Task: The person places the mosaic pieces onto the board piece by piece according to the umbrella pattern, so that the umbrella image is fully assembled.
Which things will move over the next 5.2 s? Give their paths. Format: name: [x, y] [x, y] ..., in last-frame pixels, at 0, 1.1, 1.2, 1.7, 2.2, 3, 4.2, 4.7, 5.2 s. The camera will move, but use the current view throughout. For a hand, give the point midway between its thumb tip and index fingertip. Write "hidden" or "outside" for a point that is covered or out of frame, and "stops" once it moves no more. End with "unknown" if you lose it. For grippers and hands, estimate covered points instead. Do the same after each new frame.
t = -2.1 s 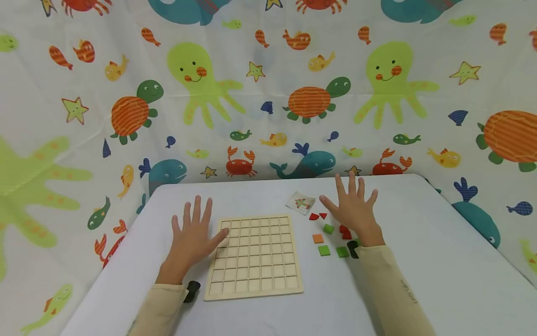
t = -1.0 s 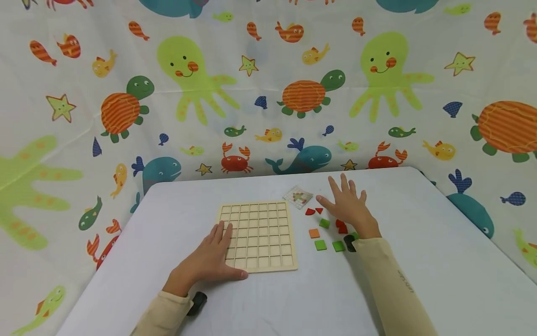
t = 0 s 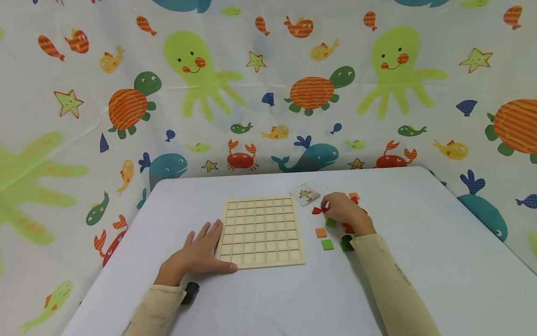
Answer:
red triangle tile: [325, 210] [324, 211] [324, 211] [325, 209] [324, 202] [259, 201] [259, 211] stops
right hand: [319, 213] [320, 215] [320, 214] [321, 212] [318, 206] [255, 202] [256, 210] stops

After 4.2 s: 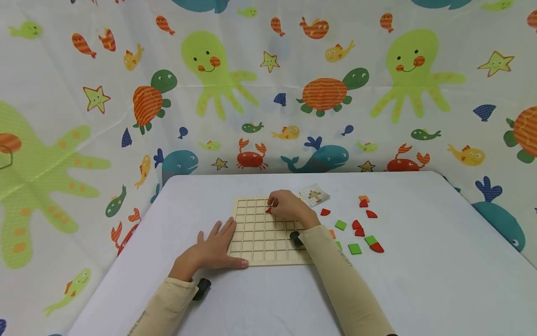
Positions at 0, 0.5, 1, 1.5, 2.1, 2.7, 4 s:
red quarter-circle tile: [363, 203] [363, 203] [363, 203] [363, 203] [363, 203] [364, 204] [339, 180]
right hand: [265, 209] [266, 210] [265, 207] [300, 180] [353, 174] [364, 202] [336, 176]

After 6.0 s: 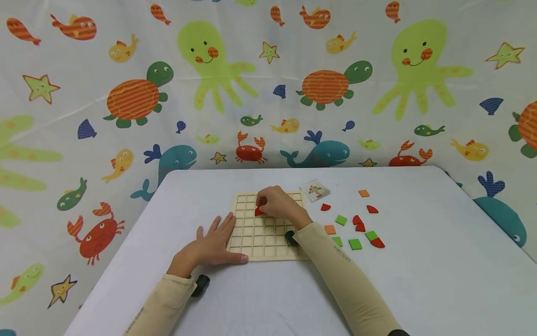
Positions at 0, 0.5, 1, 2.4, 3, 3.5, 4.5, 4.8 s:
green square tile: [341, 220] [341, 220] [341, 220] [341, 220] [341, 220] [340, 220] [335, 196] [327, 189]
right hand: [255, 208] [255, 211] [253, 208] [323, 170] [329, 186] [333, 218] [328, 191] [324, 186]

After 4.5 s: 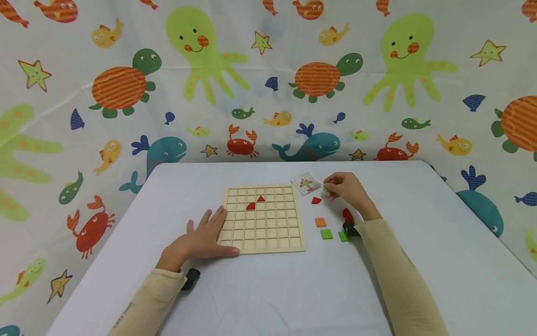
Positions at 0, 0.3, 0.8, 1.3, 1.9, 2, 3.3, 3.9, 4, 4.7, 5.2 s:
green square tile: [326, 189] [319, 182] [298, 183] [274, 192] [260, 206] stops
right hand: [320, 185] [316, 179] [296, 179] [271, 190] [256, 202] [255, 202] [258, 197] [296, 173] [307, 169] [355, 190] [353, 200]

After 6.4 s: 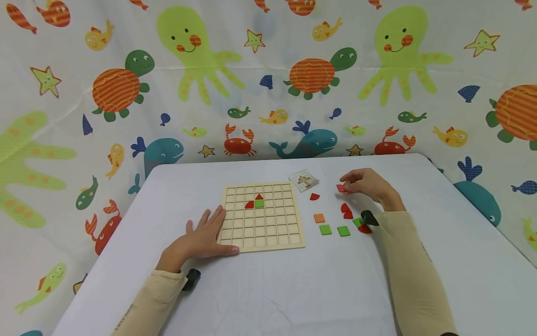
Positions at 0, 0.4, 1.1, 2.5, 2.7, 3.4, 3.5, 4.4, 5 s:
red quarter-circle tile: [341, 189] [330, 175] [308, 171] [268, 200] stops
right hand: [338, 184] [329, 172] [305, 169] [266, 199] [265, 199] [267, 193] [266, 192] [287, 168] [343, 151]

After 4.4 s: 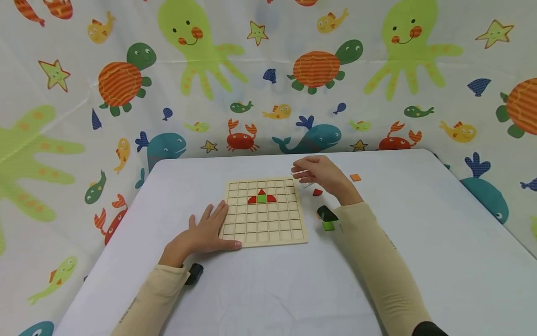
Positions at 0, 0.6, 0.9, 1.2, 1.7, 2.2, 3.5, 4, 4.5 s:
red quarter-circle tile: [317, 192] [317, 192] [317, 192] [317, 192] [317, 192] [317, 192] [308, 185] [288, 181] [255, 186]
right hand: [291, 164] [347, 147] [351, 150] [337, 156] [329, 161] [311, 183] [302, 181] [283, 177] [250, 184]

